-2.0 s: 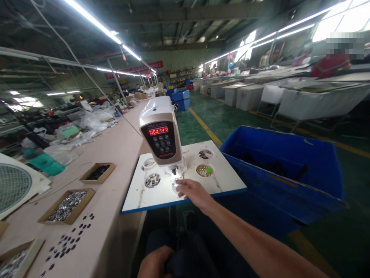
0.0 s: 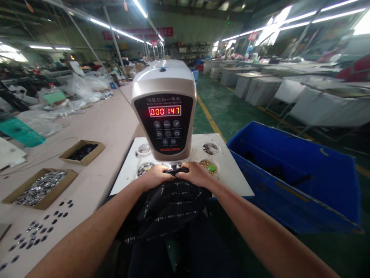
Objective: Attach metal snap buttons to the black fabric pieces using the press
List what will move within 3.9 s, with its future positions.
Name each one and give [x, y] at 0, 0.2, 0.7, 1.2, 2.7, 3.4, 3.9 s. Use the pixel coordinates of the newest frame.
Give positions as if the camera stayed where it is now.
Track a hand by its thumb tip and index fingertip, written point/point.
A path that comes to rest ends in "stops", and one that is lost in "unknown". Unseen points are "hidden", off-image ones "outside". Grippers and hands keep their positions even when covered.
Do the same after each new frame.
left hand: [173, 178]/[173, 179] [174, 175]/[173, 177] [174, 174]/[171, 175] [174, 174]/[170, 175] stops

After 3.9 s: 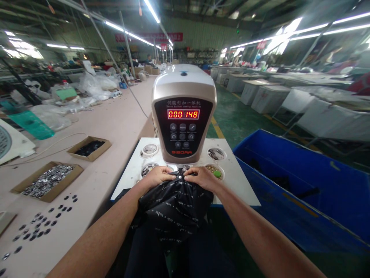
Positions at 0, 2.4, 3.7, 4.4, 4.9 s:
left hand: [177, 179]/[173, 175] outside outside/[141, 253] [122, 270]/[126, 268] [122, 269]/[130, 261]

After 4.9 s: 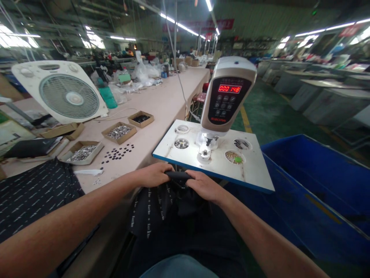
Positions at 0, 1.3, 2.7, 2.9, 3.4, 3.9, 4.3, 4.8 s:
black printed fabric piece: [168, 205] [156, 233] [151, 237] [149, 235] [149, 213] [162, 202] [170, 198] [163, 203]
left hand: [168, 179]/[171, 180] [168, 202]/[170, 205] [162, 208]/[167, 206] [159, 213]/[164, 210] [154, 202]/[153, 202] [163, 211]/[164, 209] [170, 207]/[171, 206] [164, 207]/[166, 206]
right hand: [187, 183]/[184, 184] [172, 205]/[176, 209] [167, 203]/[165, 205] [165, 203]/[163, 204] [157, 196]/[159, 197] [133, 153]/[133, 154] [131, 148]/[130, 150] [131, 148]/[130, 150]

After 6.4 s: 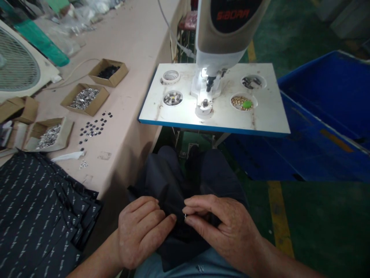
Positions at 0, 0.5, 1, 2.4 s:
black printed fabric piece: [176, 220] [173, 222] [175, 223] [174, 207]
small black metal snap button: [186, 216] [180, 214] [177, 214] hidden
left hand: [167, 224]/[175, 219] [168, 224]/[174, 220] [167, 224]/[176, 217] [179, 214]/[174, 213]
right hand: [188, 218]/[182, 206] [185, 217]/[178, 199] [185, 217]/[174, 204] [187, 207]/[172, 188]

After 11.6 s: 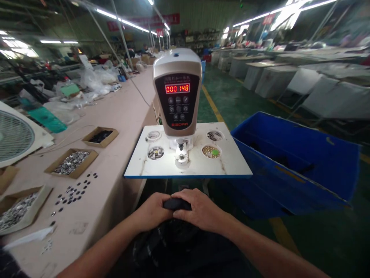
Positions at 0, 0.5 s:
black printed fabric piece: [168, 236] [172, 230]
left hand: [178, 217]/[174, 217] [181, 207]/[181, 207]
right hand: [176, 216]/[170, 201] [183, 199]/[182, 202]

